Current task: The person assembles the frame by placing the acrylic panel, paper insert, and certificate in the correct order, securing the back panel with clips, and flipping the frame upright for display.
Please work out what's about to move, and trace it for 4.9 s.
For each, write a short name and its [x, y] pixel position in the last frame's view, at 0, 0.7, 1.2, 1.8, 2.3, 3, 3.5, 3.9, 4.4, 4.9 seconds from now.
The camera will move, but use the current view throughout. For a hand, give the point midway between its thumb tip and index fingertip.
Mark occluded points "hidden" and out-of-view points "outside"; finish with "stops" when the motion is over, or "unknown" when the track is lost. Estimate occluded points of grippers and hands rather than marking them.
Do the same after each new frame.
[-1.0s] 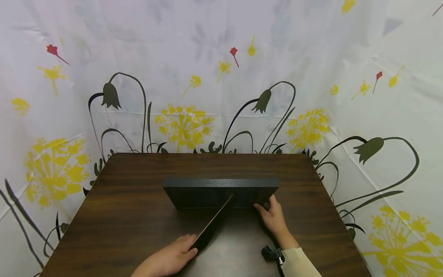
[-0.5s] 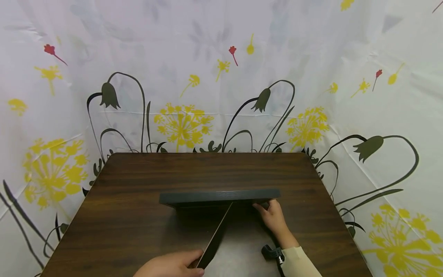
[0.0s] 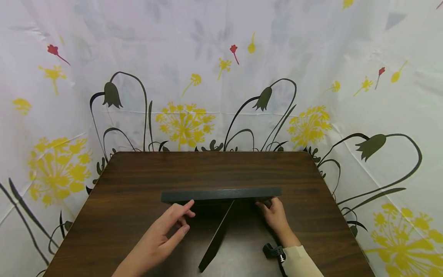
black picture frame with certificate: [221, 198] [216, 199] [211, 202] [207, 202] [204, 199] [204, 194] [201, 191] stops
left hand: [184, 213] [176, 204] [186, 208] [202, 217] [217, 229] [216, 227] [222, 225] [218, 228] [202, 224] [204, 226]
right hand: [248, 197] [248, 205] [244, 216] [242, 224] [237, 229] [228, 236] [222, 237] [217, 236] [206, 241] [206, 240]

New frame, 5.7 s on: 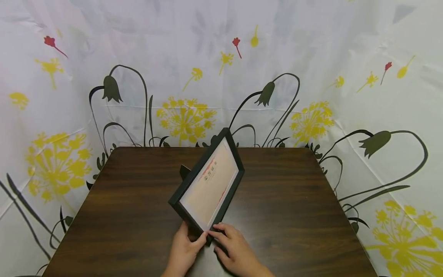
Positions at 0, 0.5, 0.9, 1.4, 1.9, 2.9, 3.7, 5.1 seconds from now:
black picture frame with certificate: [209, 184] [215, 185] [217, 184] [220, 185] [215, 188] [210, 186] [215, 167] [214, 168]
left hand: [196, 224] [194, 223] [196, 227] [189, 230] [176, 216] [165, 206] [170, 183] [170, 191]
right hand: [203, 238] [205, 234] [206, 234] [212, 227] [222, 217] [242, 200] [242, 185] [241, 185]

